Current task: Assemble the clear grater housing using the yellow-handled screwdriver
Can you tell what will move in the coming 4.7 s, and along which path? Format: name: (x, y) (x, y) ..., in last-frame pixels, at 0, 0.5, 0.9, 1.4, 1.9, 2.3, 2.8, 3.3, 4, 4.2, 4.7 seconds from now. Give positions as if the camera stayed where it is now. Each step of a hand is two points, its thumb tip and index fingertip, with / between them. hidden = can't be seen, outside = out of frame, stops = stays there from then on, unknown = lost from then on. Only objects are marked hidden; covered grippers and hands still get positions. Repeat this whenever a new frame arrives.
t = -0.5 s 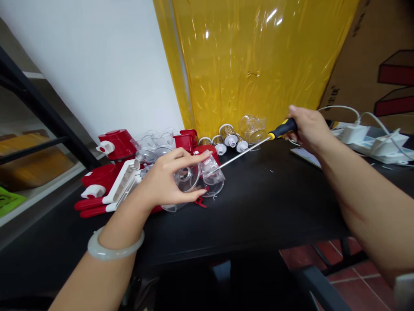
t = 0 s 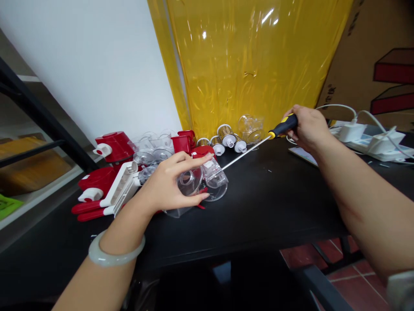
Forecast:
yellow and black screwdriver: (267, 138) (268, 137) (268, 137) (270, 135) (269, 130) (256, 140) (251, 146) (247, 165) (255, 165) stops
clear plastic grater housing: (202, 181) (203, 182) (202, 182) (203, 182) (192, 175) (186, 169) (180, 161) (183, 158) (187, 154) (183, 148) (190, 130)
left hand: (205, 192)/(211, 157) (206, 192)/(211, 157) (206, 193)/(211, 157) (206, 193)/(211, 157) (193, 180)/(193, 143) (185, 166)/(178, 132) (175, 154)/(168, 132) unknown
right hand: (288, 101)/(284, 117) (293, 99)/(288, 115) (294, 97)/(288, 116) (299, 97)/(292, 114) (299, 102)/(294, 113) (272, 119)/(274, 128) (264, 132)/(269, 134) (265, 172)/(264, 161) (201, 200)/(203, 160) (191, 197)/(197, 153) (199, 130)/(192, 95)

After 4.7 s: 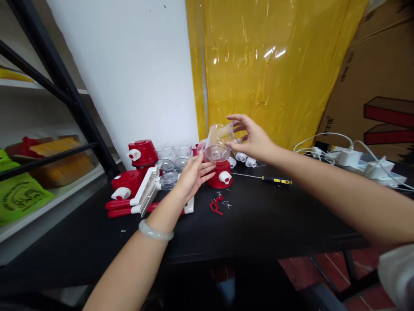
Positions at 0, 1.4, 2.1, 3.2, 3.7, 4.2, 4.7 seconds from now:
yellow and black screwdriver: (261, 178) (261, 178) (261, 178) (261, 178) (261, 178) (276, 180) (263, 155)
clear plastic grater housing: (219, 144) (221, 147) (224, 146) (241, 159) (252, 172) stops
left hand: (203, 149)/(204, 155) (221, 183)/(214, 166) (225, 186)/(218, 167) (231, 165)/(223, 154) (256, 176)/(235, 155) (246, 175)/(228, 154) (225, 165)/(221, 163)
right hand: (226, 145)/(224, 118) (211, 131)/(207, 126) (218, 135)/(212, 128) (252, 175)/(258, 152) (279, 197)/(270, 187) (274, 185)/(270, 176) (273, 151)/(272, 154)

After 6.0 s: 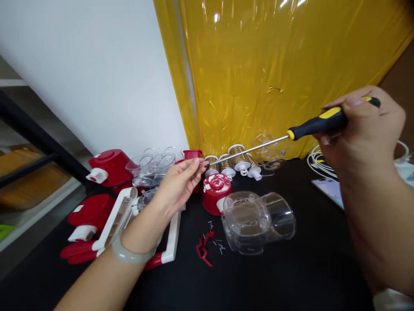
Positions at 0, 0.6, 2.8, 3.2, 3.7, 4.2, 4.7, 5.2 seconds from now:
yellow and black screwdriver: (292, 134) (282, 137) (369, 133) (351, 130) (320, 136) (306, 144) (294, 151) (292, 153)
clear plastic grater housing: (256, 221) (256, 221) (255, 222) (232, 227) (220, 219) (218, 220) (216, 222) (213, 225)
small metal screw: (207, 166) (203, 164) (256, 198) (251, 197) (248, 188) (231, 208) hidden hidden
left hand: (204, 160)/(202, 162) (196, 162)/(198, 164) (252, 245)/(241, 190) (235, 240)/(234, 188) (225, 225)/(220, 178) (226, 227)/(220, 180) (226, 230)/(221, 183) (223, 230)/(221, 185)
right hand: (342, 99)/(340, 113) (327, 106)/(325, 118) outside (407, 81)/(396, 84) (359, 96)/(357, 99) (341, 104)/(339, 105) (320, 108)/(321, 112) (331, 120)/(311, 114)

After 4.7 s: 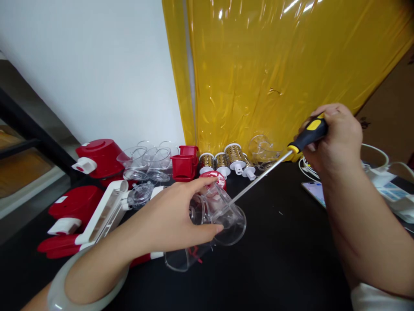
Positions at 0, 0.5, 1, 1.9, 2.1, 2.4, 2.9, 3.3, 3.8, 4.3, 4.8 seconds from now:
yellow and black screwdriver: (290, 152) (288, 154) (289, 155) (296, 187) (294, 186) (296, 184) (297, 184) (300, 186) (301, 184) (299, 184) (297, 185)
clear plastic grater housing: (210, 219) (206, 222) (209, 225) (236, 237) (234, 229) (235, 230) stops
left hand: (219, 226)/(216, 180) (216, 226)/(216, 181) (220, 231)/(215, 188) (254, 243)/(244, 202) (247, 232)/(238, 194) (249, 232)/(238, 194) (249, 233)/(239, 195) (249, 233)/(238, 194) (251, 235)/(240, 197) stops
right hand: (317, 112)/(317, 116) (327, 124)/(309, 117) (346, 108)/(308, 119) (349, 163)/(326, 169) (343, 165)/(322, 170) (344, 166)/(331, 171) (352, 161)/(331, 168) (363, 164)/(330, 170) (375, 161)/(326, 161) (372, 162)/(331, 168) (360, 162)/(325, 163)

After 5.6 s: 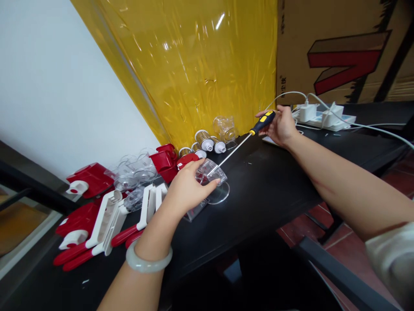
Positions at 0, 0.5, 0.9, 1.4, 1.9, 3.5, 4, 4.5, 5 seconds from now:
yellow and black screwdriver: (248, 136) (246, 135) (249, 136) (248, 136) (248, 136) (251, 135) (260, 122) (241, 143) (237, 158)
clear plastic grater housing: (210, 184) (209, 183) (210, 183) (210, 183) (210, 183) (210, 183) (200, 182) (188, 165) (178, 149)
left hand: (218, 179)/(206, 160) (218, 178)/(206, 159) (218, 179)/(206, 160) (218, 179)/(206, 160) (218, 179)/(206, 159) (219, 179)/(207, 159) (207, 172)/(195, 153) unknown
right hand: (271, 99)/(255, 114) (269, 100)/(255, 113) (271, 99)/(260, 114) (269, 101)/(258, 114) (271, 100)/(260, 115) (270, 103)/(266, 115) (282, 96)/(279, 111) (252, 122)/(259, 131) (248, 159)/(248, 151)

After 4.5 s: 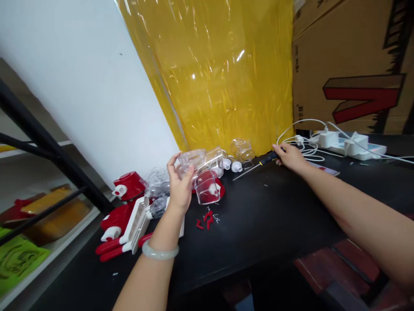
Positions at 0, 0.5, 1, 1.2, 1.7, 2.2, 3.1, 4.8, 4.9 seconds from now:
yellow and black screwdriver: (258, 164) (253, 177) (252, 178) (252, 178) (252, 178) (252, 178) (252, 178) (264, 170) (262, 167)
clear plastic grater housing: (210, 181) (203, 166) (201, 162) (200, 162) (209, 157) (204, 161) (204, 152) (245, 184) (245, 184)
right hand: (269, 145)/(276, 154) (265, 179)/(265, 172) (234, 183)/(232, 150) (206, 185)/(199, 147) (207, 151)/(199, 136) (195, 155)/(189, 143) (205, 143)/(198, 132) (265, 176)/(265, 171) (265, 169)/(265, 165)

